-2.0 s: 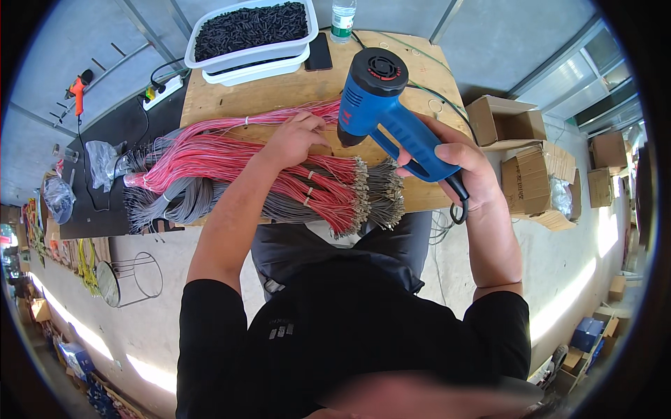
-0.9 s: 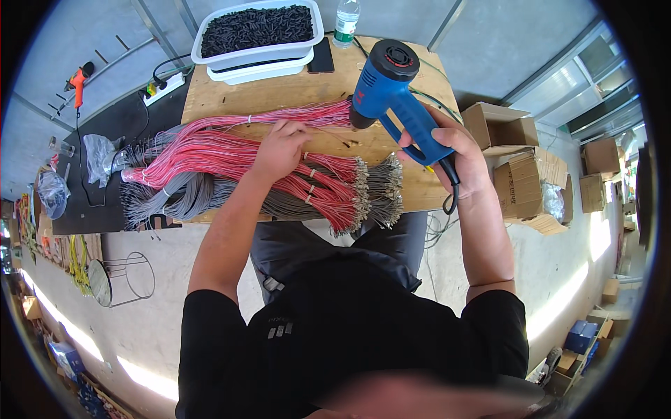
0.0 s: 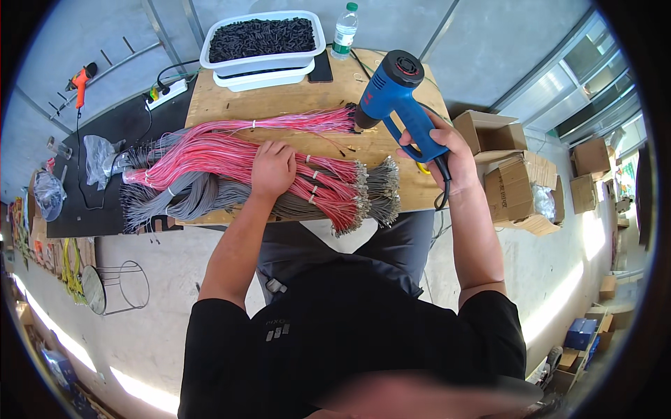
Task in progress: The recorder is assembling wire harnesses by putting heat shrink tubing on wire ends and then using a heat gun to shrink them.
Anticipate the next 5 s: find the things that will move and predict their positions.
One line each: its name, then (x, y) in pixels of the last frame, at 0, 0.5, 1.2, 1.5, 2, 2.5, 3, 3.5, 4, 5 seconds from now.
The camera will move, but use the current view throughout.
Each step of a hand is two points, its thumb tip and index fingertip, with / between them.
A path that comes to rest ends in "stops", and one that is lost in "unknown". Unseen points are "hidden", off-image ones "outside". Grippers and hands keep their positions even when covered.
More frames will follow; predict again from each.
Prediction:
blue heat gun: (399, 100) (408, 99) (418, 95) (416, 90) (410, 77) (391, 48) (383, 42) (369, 42) (361, 40) (383, 50)
left hand: (292, 154)/(293, 152) (289, 152)/(291, 142) (328, 97)/(326, 92) (332, 102)/(330, 100) (325, 106)/(323, 104) (326, 104)/(324, 103) (324, 106)/(322, 105) (325, 108)/(322, 106) (327, 118)/(327, 118) (337, 122)/(333, 115)
right hand: (437, 128)/(410, 110) (440, 131)/(412, 108) (456, 125)/(425, 108) (461, 121)/(426, 109) (464, 104)/(424, 94) (449, 54)/(410, 58) (436, 45)/(400, 54) (418, 40)/(387, 50) (411, 34)/(379, 50) (441, 53)/(403, 61)

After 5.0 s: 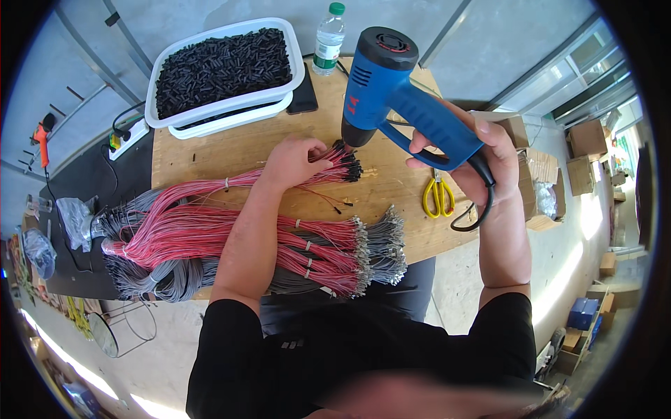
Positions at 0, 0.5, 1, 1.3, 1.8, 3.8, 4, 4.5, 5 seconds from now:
blue heat gun: (394, 91) (434, 110) (441, 107) (424, 97) (391, 83) (404, 104) (403, 101) (420, 115) (433, 127)
left hand: (328, 163)/(322, 153) (324, 158)/(316, 153) (313, 140)/(305, 134) (315, 150)/(313, 140) (322, 165)/(325, 159) (318, 158)/(319, 154) (315, 157)/(316, 154) (328, 170)/(330, 163) (329, 178)/(330, 171)
right hand: (487, 114)/(420, 101) (515, 148)/(447, 122) (515, 149)/(450, 120) (488, 133)/(431, 105) (450, 107)/(399, 89) (467, 129)/(413, 108) (465, 129)/(410, 106) (487, 150)/(429, 121) (500, 167)/(438, 133)

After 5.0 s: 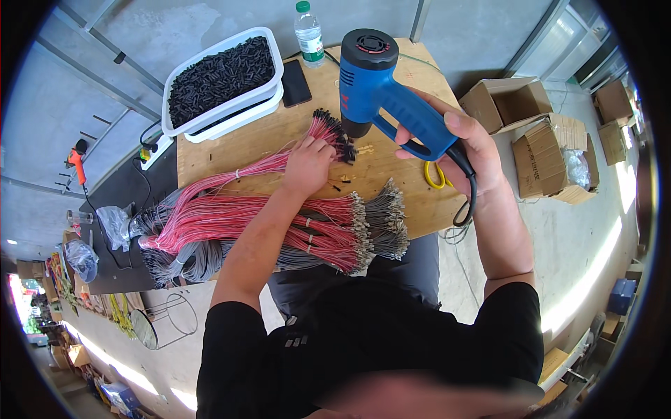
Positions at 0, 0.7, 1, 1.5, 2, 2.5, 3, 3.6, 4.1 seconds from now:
blue heat gun: (382, 90) (375, 104) (376, 103) (374, 107) (371, 114) (378, 125) (371, 134) (372, 150) (366, 160)
left hand: (331, 160)/(331, 154) (328, 153)/(323, 135) (323, 143)/(318, 131) (313, 159)/(312, 154) (300, 190)/(300, 186) (262, 238)/(262, 232) stops
right hand: (455, 112)/(401, 96) (446, 130)/(394, 109) (450, 130)/(399, 109) (447, 132)/(396, 112) (449, 144)/(394, 119) (460, 156)/(404, 128) (457, 167)/(398, 135) (456, 187)/(397, 148) (453, 197)/(391, 158)

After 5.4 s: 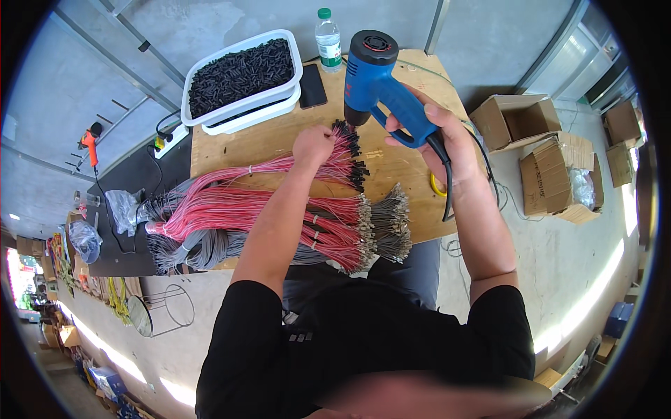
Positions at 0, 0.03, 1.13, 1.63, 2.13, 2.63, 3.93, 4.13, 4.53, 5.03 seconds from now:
blue heat gun: (383, 87) (382, 86) (387, 103) (417, 120) (555, 155) (527, 147) (393, 204) (390, 197) (421, 121) (409, 73)
pink wire bundle with black tubing tips: (270, 166) (270, 165) (279, 164) (279, 164) (279, 164) (279, 164) (279, 164) (279, 164) (279, 164) (246, 172)
left hand: (334, 136)/(327, 134) (333, 136)/(327, 134) (288, 209)/(287, 202) unknown
right hand: (432, 103)/(395, 90) (430, 102)/(393, 89) (442, 120)/(398, 104) (483, 157)/(435, 119) (531, 195)/(529, 161) (505, 198)/(518, 176) (428, 250)/(437, 230) (432, 243)/(443, 220) (442, 158)/(453, 118) (418, 101)/(427, 76)

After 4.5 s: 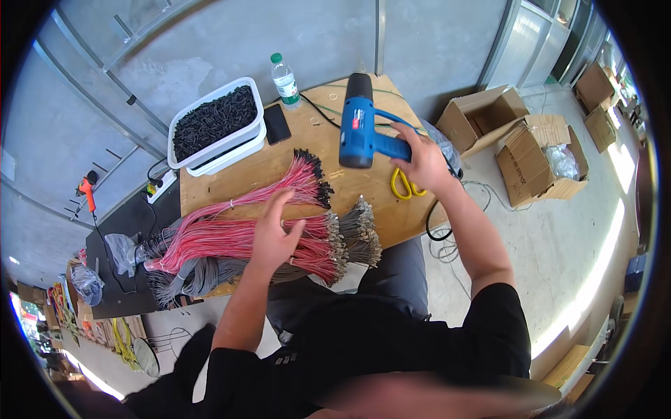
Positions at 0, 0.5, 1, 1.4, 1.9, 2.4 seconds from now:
blue heat gun: (366, 134) (361, 96) stops
pink wire bundle with black tubing tips: (255, 196) (229, 206) (238, 197) (244, 195) (258, 170) (272, 188)
left hand: (301, 223)/(291, 192) (259, 206)/(262, 178) (256, 191)/(256, 189) (275, 205)/(275, 194) (289, 167)/(286, 164) (299, 182)/(300, 182)
right hand: (396, 163)/(396, 125) (374, 119)/(378, 95) (408, 186)/(407, 176) (413, 214)/(411, 206) (398, 216)/(395, 210) (398, 218)/(394, 212)

